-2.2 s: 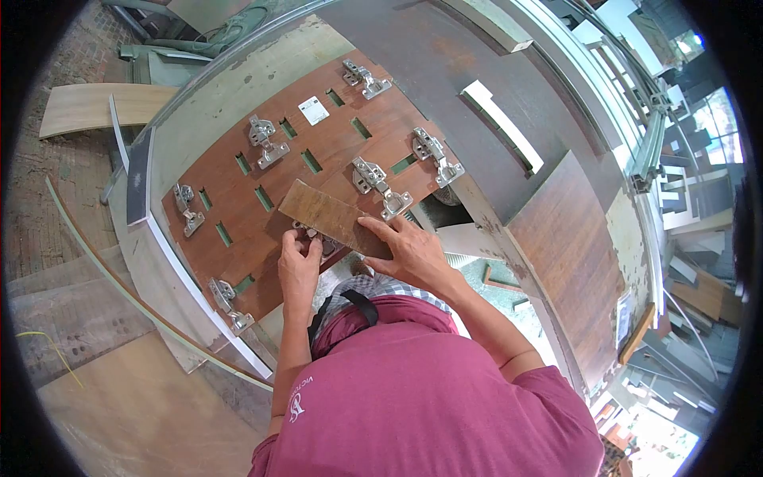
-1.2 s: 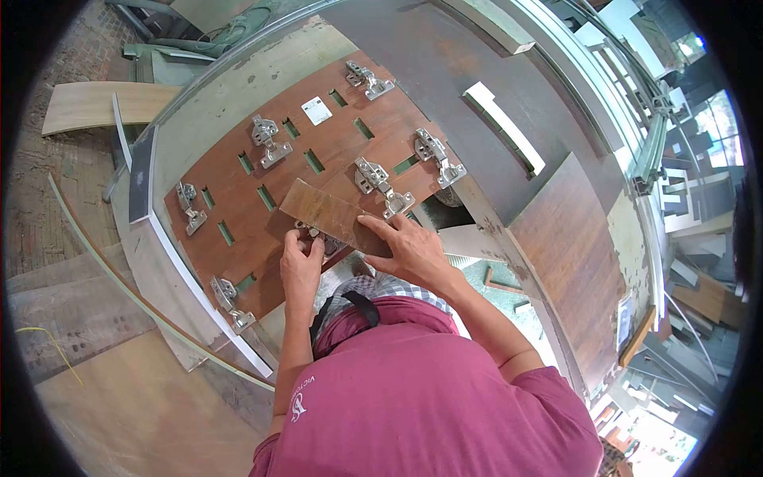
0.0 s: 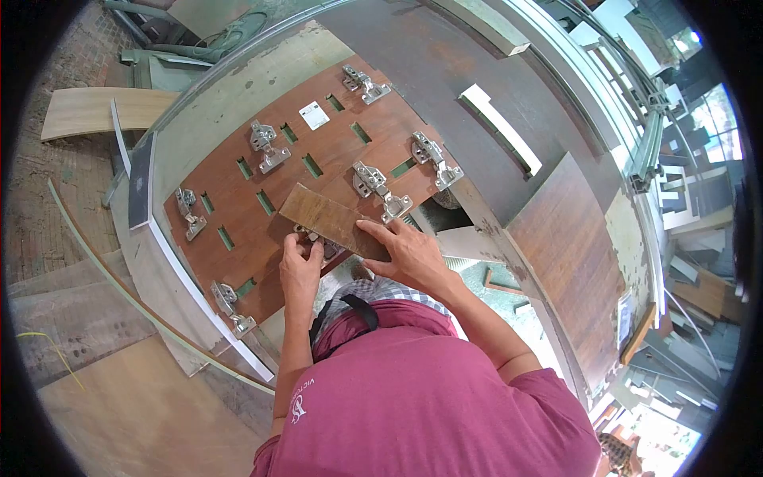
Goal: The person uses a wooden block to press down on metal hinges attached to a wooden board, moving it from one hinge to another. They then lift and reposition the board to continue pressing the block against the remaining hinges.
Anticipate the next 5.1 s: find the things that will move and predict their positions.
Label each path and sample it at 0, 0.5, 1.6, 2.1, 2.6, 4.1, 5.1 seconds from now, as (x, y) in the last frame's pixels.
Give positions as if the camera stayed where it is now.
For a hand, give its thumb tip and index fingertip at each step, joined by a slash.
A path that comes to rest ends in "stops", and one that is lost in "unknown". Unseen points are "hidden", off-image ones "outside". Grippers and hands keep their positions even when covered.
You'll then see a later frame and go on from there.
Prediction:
rectangular brown wooden block: (335, 222) (336, 223) (336, 223) (337, 223) (337, 224) (335, 223) (432, 164)
left hand: (318, 241)/(302, 236) (318, 241)/(302, 232) (320, 242)/(305, 237) (321, 244)/(304, 236) (322, 244)/(302, 234) (322, 242)/(306, 239) (315, 244)/(282, 230)
right hand: (368, 265)/(363, 223) (368, 266)/(364, 223) (365, 266)/(364, 221) (365, 266)/(364, 221) (364, 268)/(363, 223) (363, 264)/(361, 220) (451, 219)/(460, 179)

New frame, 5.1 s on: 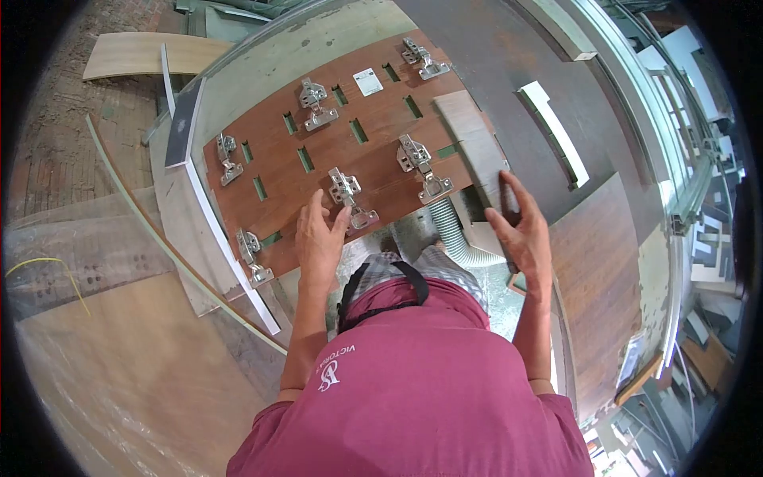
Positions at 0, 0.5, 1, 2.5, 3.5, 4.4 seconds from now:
rectangular brown wooden block: (479, 151) (527, 172) (492, 168) (468, 165) (528, 163) (523, 149)
left hand: (347, 209)/(317, 189) (433, 185)/(406, 168) (439, 176)/(414, 176) (432, 180)/(412, 182) (492, 160)/(478, 159) (501, 183)/(498, 157)
right hand: (487, 212)/(505, 173) (530, 227)/(545, 195) (513, 225)/(523, 184) (487, 210)/(490, 168) (533, 202)/(546, 173) (532, 197)/(545, 165)

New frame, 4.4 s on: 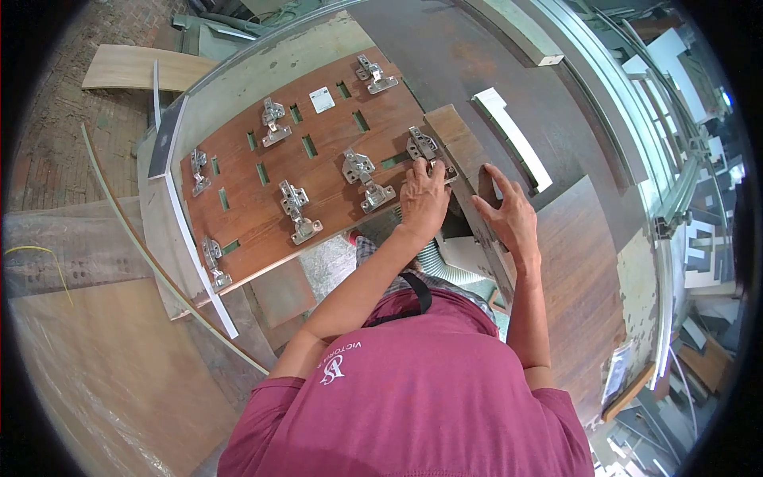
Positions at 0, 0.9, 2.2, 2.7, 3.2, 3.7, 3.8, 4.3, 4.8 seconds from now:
rectangular brown wooden block: (464, 153) (454, 155) (458, 157) (463, 158) (419, 164) (397, 170) stops
left hand: (446, 190)/(440, 163) (440, 186)/(436, 174) (380, 182)/(348, 164) stops
right hand: (476, 201)/(490, 167) (470, 202)/(482, 166) (467, 203)/(483, 170) (471, 205)/(487, 172) (443, 216)/(453, 175) (427, 213)/(426, 172) unknown

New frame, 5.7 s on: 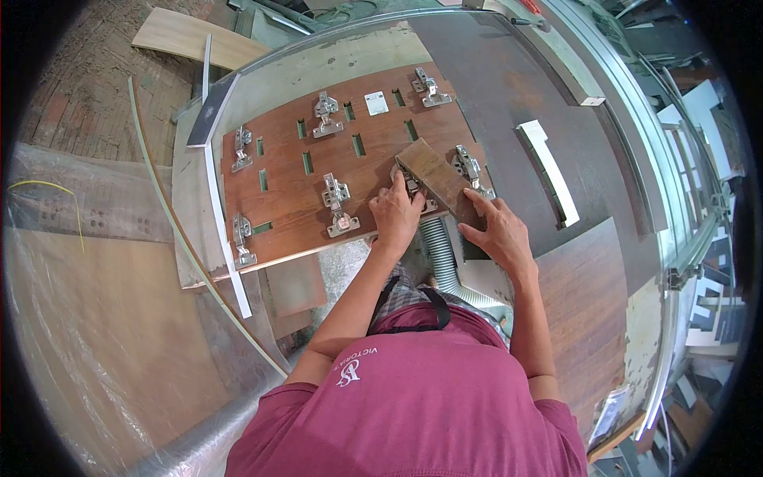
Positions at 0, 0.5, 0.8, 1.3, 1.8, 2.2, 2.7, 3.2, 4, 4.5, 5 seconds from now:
rectangular brown wooden block: (442, 182) (441, 183) (441, 184) (441, 186) (443, 185) (444, 185) (442, 184) (441, 185) (367, 191) (362, 197) (353, 191)
left hand: (423, 192)/(397, 172) (422, 193)/(397, 172) (423, 194)/(396, 171) (423, 194)/(396, 171) (422, 193)/(397, 167) (423, 191)/(397, 168) (423, 194)/(396, 169) (422, 209)/(396, 182) (344, 207)/(323, 194) (345, 209)/(329, 201) (273, 244)/(246, 238)
right hand: (463, 228)/(471, 192) (461, 228)/(470, 191) (462, 229)/(470, 193) (461, 231)/(470, 194) (464, 230)/(471, 192) (465, 231)/(473, 193) (465, 230)/(473, 194) (464, 231)/(472, 195) (404, 227)/(394, 186) (400, 233)/(390, 192) (389, 232)/(379, 191)

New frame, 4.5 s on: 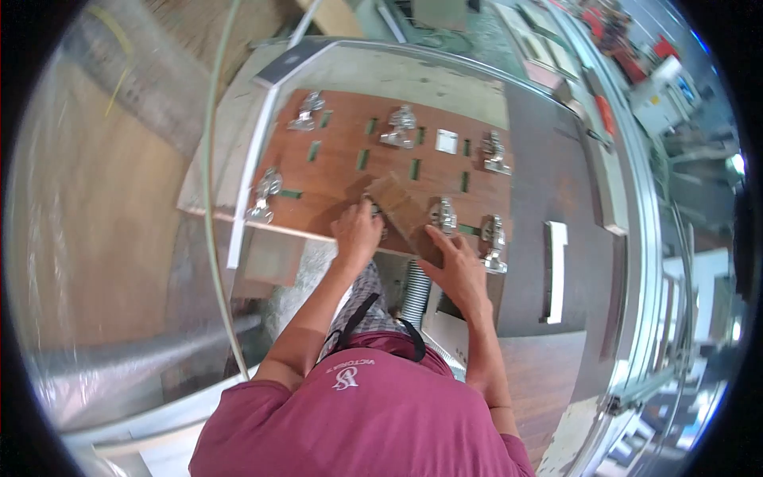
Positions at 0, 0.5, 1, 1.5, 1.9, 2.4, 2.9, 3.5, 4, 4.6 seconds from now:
rectangular brown wooden block: (407, 218) (402, 210) (287, 190) (284, 186) (287, 173) (332, 97) (323, 101) (321, 105) (336, 96) (449, 152)
left hand: (378, 218)/(367, 204) (302, 216)/(278, 196) (268, 199)/(253, 186) (264, 197)/(256, 190) (262, 190)/(252, 179) (312, 109)/(299, 101) (311, 110)/(302, 107) (308, 113)/(302, 106) (312, 107)/(308, 107) (317, 103)/(303, 93)
right hand: (423, 265)/(432, 227) (415, 260)/(425, 221) (306, 229)/(312, 190) (297, 226)/(302, 192) (301, 211)/(308, 177) (339, 127)/(350, 101) (333, 129)/(342, 105) (329, 132)/(339, 107) (336, 130)/(351, 105) (423, 176)/(455, 161)

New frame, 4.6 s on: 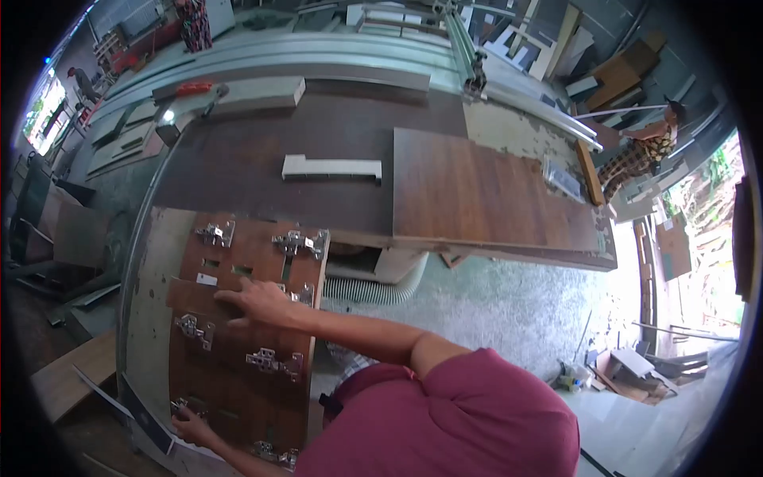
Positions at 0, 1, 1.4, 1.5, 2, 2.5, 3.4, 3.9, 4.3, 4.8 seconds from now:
rectangular brown wooden block: (211, 301) (232, 407) (279, 369) (293, 363) (331, 363) (260, 403) (227, 419) (229, 416) (235, 412) (243, 406)
left hand: (182, 404)/(174, 416) (239, 407)/(251, 386) (292, 370)/(288, 353) (307, 363)/(301, 347) (341, 364)/(334, 348) (266, 405)/(267, 383) (236, 419)/(239, 408) (236, 417)/(240, 405) (240, 413)/(245, 402) (237, 406)/(242, 396)
right hand: (234, 327)/(219, 293) (296, 427)/(252, 393) (353, 386)/(311, 347) (370, 378)/(328, 341) (405, 369)/(361, 336) (350, 422)/(298, 374) (296, 441)/(258, 401) (296, 436)/(260, 397) (300, 436)/(267, 395) (285, 424)/(260, 384)

